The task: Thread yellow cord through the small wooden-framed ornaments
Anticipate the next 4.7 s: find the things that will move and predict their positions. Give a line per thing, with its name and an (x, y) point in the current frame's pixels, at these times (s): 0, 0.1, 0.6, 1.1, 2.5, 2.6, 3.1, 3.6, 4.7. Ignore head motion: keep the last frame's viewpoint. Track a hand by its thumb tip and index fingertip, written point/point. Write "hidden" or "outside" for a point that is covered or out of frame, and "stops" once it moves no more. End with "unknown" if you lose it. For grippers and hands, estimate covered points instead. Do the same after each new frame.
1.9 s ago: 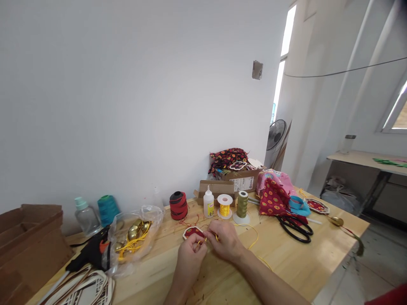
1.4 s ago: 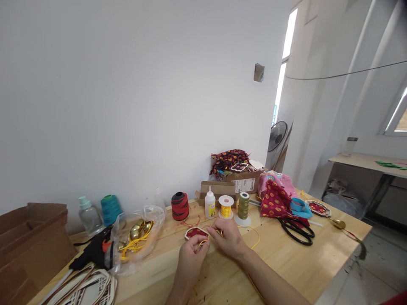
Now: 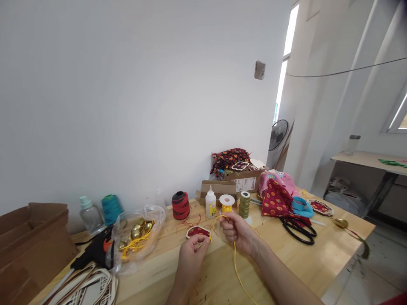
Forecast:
length of yellow cord: (214, 222) (213, 220) (213, 222) (208, 238) (206, 239) (206, 239) (212, 239) (222, 260) (213, 231)
left hand: (211, 237)/(210, 243) (211, 238)/(210, 244) (212, 239)/(210, 245) (208, 238)/(209, 242) (207, 237)/(205, 232) (208, 237)/(205, 232) (207, 238)/(204, 232) (206, 237)/(202, 233) (209, 239)/(209, 241)
right hand: (222, 215)/(220, 223) (222, 220)/(215, 221) (221, 220)/(214, 217) (209, 242)/(201, 244) (205, 238)/(201, 245) (204, 238)/(202, 244) (215, 226)/(215, 231) (244, 218)/(240, 228) (218, 228)/(216, 231)

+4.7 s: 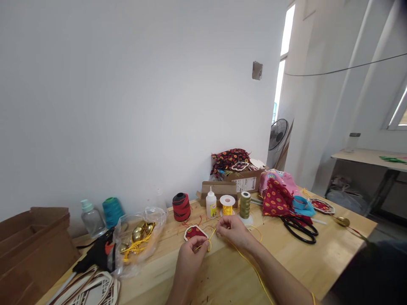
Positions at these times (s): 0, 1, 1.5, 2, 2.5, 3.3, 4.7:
right hand: (219, 229)/(217, 232) (221, 223)/(219, 227) (224, 221)/(222, 223) (224, 221)/(221, 222) (206, 247)/(202, 242) (211, 236)/(208, 237) (211, 238)/(208, 240)

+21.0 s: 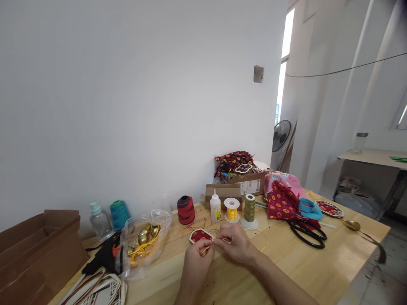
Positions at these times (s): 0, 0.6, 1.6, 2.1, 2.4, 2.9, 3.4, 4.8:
right hand: (214, 240)/(216, 245) (216, 237)/(217, 242) (217, 236)/(217, 241) (217, 234)/(218, 240) (216, 233)/(217, 239) (217, 235)/(218, 243) (218, 231)/(220, 238) (217, 234)/(218, 241)

